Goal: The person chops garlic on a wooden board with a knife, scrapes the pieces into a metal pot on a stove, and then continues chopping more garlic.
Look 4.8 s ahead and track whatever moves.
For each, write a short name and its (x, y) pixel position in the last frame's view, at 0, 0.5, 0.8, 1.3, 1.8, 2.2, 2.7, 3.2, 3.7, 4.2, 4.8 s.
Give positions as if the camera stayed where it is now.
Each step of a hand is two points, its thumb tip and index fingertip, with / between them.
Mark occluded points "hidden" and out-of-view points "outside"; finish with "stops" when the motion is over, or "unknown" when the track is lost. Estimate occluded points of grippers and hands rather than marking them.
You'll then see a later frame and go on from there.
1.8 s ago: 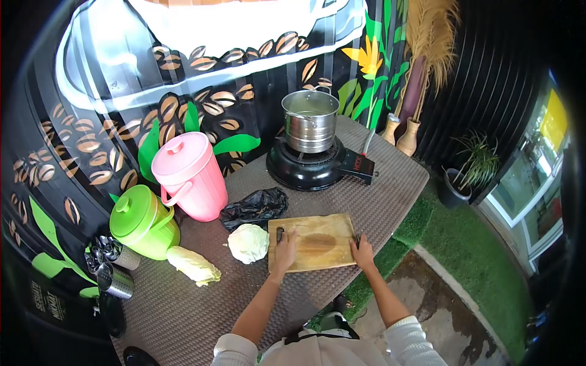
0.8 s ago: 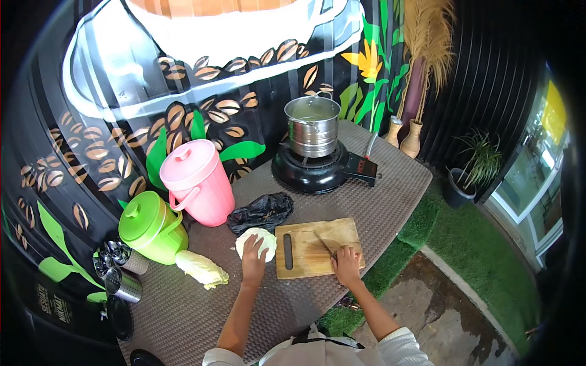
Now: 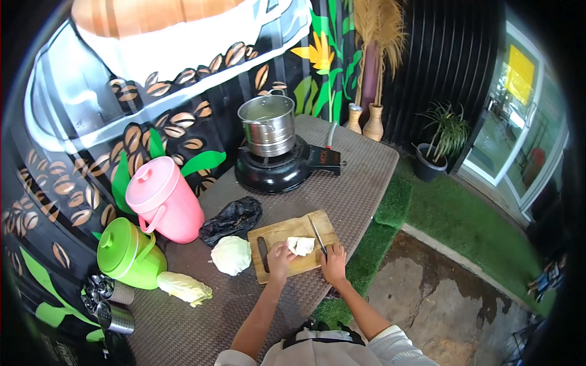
kitchen knife with black handle: (320, 240) (318, 249) (316, 253) (316, 249) (316, 251) (313, 248) (310, 249) (310, 248) (310, 247) (309, 244) (313, 252)
left hand: (287, 244)/(287, 241) (305, 253)/(304, 245) stops
right hand: (320, 253)/(325, 251) (320, 263)/(326, 260) (319, 264)/(325, 261) (320, 258)/(325, 258) (319, 263)/(325, 263) (316, 258)/(321, 258) (315, 259)/(320, 258) (313, 260)/(318, 259) (312, 259)/(319, 259) (315, 258)/(318, 256) (318, 265)/(321, 261)

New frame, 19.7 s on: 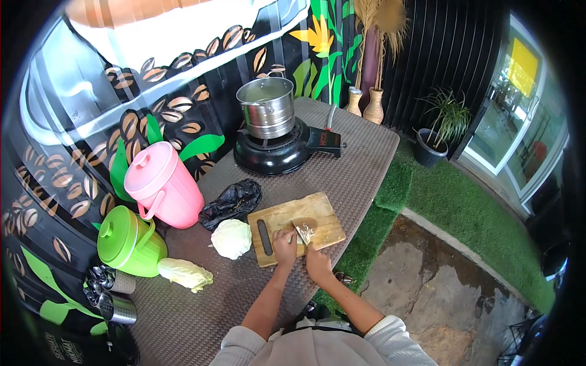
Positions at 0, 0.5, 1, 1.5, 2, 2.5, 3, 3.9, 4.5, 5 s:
right hand: (309, 256)/(313, 251) (307, 254)/(311, 249) (304, 249)/(309, 245) (307, 247)/(311, 244) (304, 244)/(310, 244) (307, 249)/(312, 246) (305, 250)/(310, 246) (301, 245)/(307, 243) (308, 256)/(312, 251) (302, 253)/(309, 252)

